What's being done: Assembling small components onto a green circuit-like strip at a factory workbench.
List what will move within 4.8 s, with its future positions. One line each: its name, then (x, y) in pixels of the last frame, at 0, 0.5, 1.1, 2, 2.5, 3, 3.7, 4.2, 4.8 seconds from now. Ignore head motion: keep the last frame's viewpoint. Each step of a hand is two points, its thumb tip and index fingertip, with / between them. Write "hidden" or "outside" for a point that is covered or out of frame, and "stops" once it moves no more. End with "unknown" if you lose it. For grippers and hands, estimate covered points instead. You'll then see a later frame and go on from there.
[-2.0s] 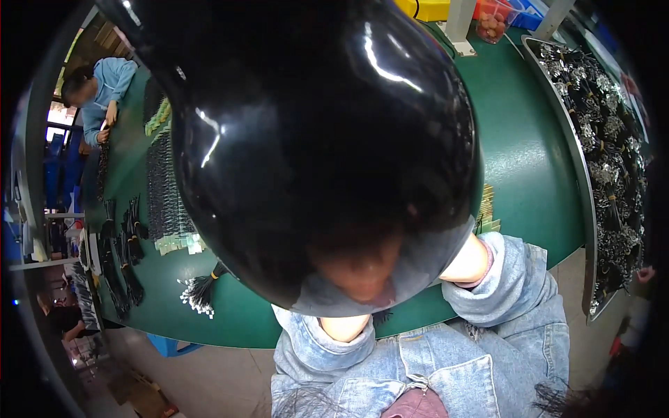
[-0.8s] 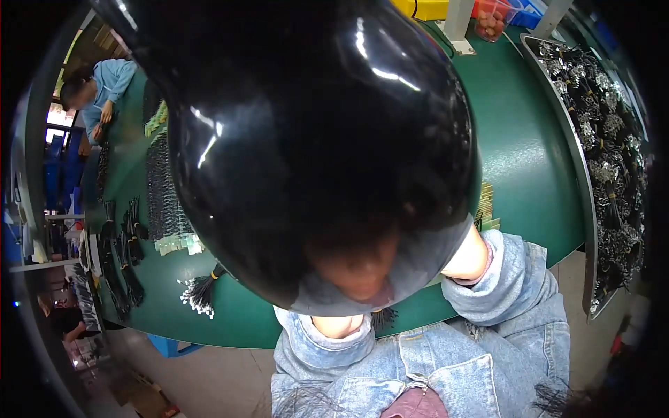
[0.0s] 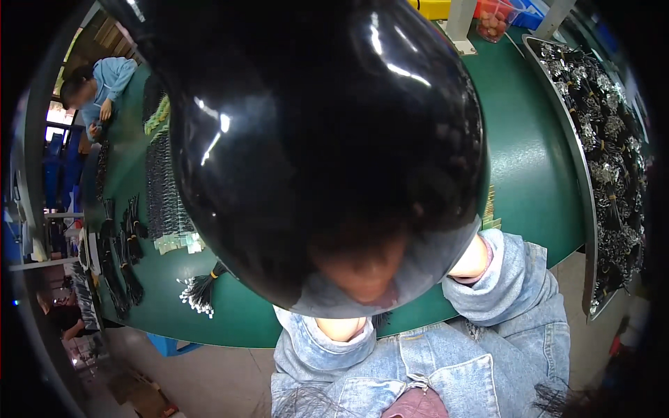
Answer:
left hand: (358, 260)/(351, 241) (359, 255)/(353, 234) (370, 257)/(362, 235) (363, 256)/(355, 231) (368, 260)/(352, 234) (360, 258)/(344, 227) (360, 260)/(346, 234) (376, 274)/(358, 245) (363, 259)/(352, 228)
right hand: (388, 242)/(372, 232) (387, 241)/(372, 228) (387, 245)/(375, 233) (390, 249)/(382, 234) (386, 260)/(376, 245) (385, 257)/(372, 239) (379, 250)/(377, 235) (374, 259)/(369, 240) (382, 249)/(367, 238)

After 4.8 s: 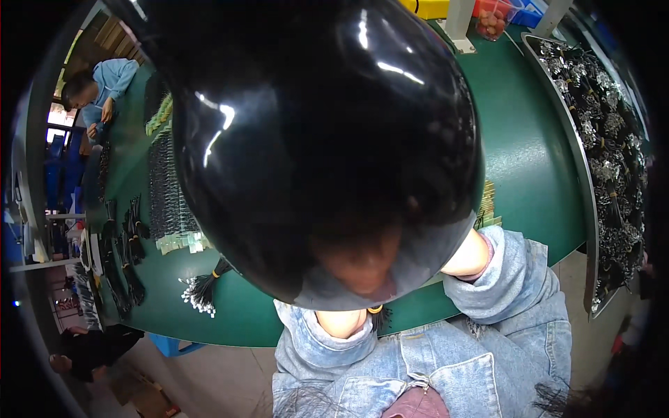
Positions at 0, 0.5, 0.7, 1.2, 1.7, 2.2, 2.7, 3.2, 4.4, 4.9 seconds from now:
left hand: (364, 256)/(353, 226) (357, 258)/(353, 248) (373, 250)/(368, 234) (365, 259)/(351, 244) (368, 261)/(358, 243) (372, 255)/(356, 228) (368, 258)/(350, 233) (366, 263)/(350, 245) (366, 253)/(351, 228) (363, 254)/(355, 235)

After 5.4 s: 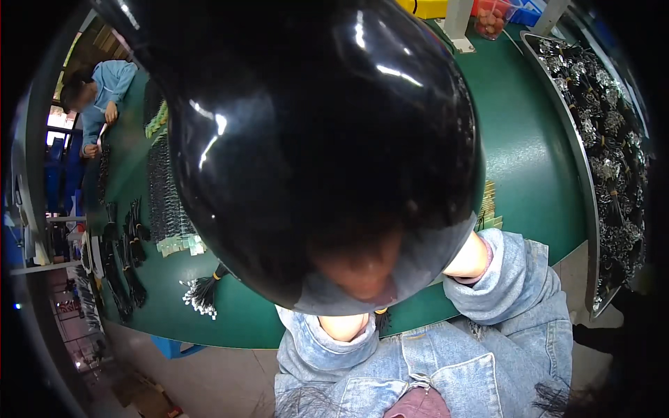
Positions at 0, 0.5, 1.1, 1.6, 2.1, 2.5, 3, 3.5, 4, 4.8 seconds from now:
left hand: (361, 253)/(357, 238) (363, 256)/(352, 236) (368, 265)/(350, 245) (368, 260)/(352, 248) (361, 257)/(351, 246) (359, 259)/(351, 249) (366, 258)/(358, 247) (357, 258)/(352, 250) (370, 258)/(354, 248) (370, 262)/(356, 240)

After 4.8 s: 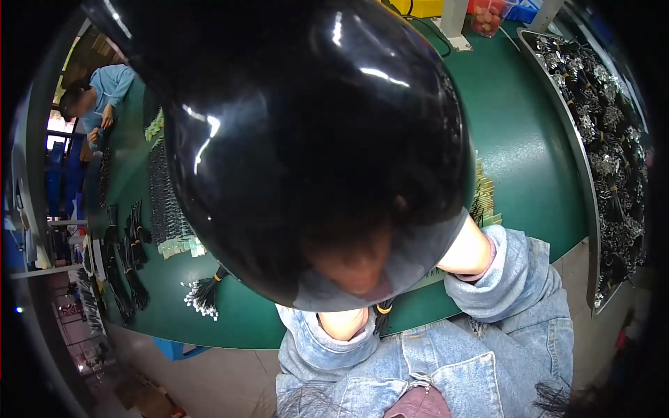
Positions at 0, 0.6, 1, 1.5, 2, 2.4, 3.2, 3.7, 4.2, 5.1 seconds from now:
left hand: (368, 262)/(354, 240) (369, 256)/(356, 229) (374, 260)/(363, 248) (364, 259)/(362, 248) (358, 259)/(358, 247) (368, 256)/(367, 234) (361, 257)/(354, 247) (355, 257)/(352, 245) (357, 261)/(351, 248) (363, 254)/(353, 244)

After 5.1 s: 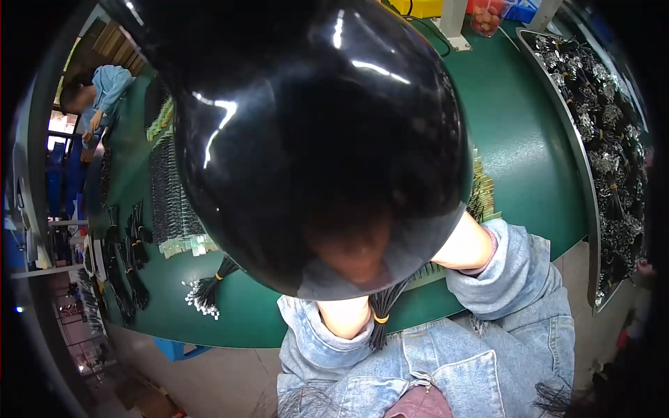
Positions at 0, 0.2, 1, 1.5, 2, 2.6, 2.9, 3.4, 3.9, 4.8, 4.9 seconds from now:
black wire bundle with white connectors: (385, 301) (385, 299) (382, 307) (381, 303) (396, 304) (389, 303) (390, 303) (393, 300) (398, 301) (382, 305) (399, 302)
left hand: (366, 251)/(356, 242) (364, 255)/(358, 238) (365, 259)/(361, 249) (360, 260)/(358, 245) (374, 263)/(364, 248) (372, 262)/(365, 239) (366, 260)/(364, 242) (376, 259)/(370, 241) (371, 255)/(369, 249) (369, 262)/(362, 256) (380, 264)/(373, 257)
right hand: (385, 249)/(371, 236) (383, 251)/(363, 232) (381, 241)/(367, 231) (386, 245)/(370, 228) (388, 238)/(375, 221) (389, 249)/(371, 229) (384, 249)/(367, 232) (390, 252)/(370, 230) (402, 238)/(387, 223) (385, 260)/(366, 240) (386, 256)/(371, 235)

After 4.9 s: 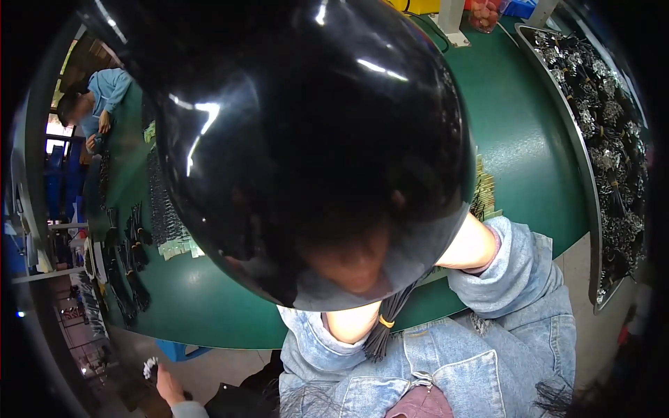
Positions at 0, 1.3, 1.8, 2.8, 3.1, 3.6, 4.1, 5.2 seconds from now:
black wire bundle with white connectors: (395, 303) (393, 299) (386, 301) (179, 293) (150, 325) (137, 334) (137, 334) hidden
black wire bundle with white connectors: (159, 375) (159, 375) (159, 375) (159, 375) (159, 375) (159, 375) (192, 329) (316, 353)
left hand: (376, 265)/(369, 258) (376, 267)/(377, 265) (369, 274)/(367, 264) (212, 323)/(205, 305) (153, 323)/(144, 318) (207, 328)/(187, 329) (222, 294)/(205, 293) (371, 311)/(360, 288)
right hand: (381, 257)/(365, 236) (371, 253)/(355, 241) (370, 263)/(361, 251) (387, 239)/(363, 188) (381, 226)/(360, 197) (379, 223)/(369, 210) (375, 223)/(363, 211) (369, 308)/(361, 302)

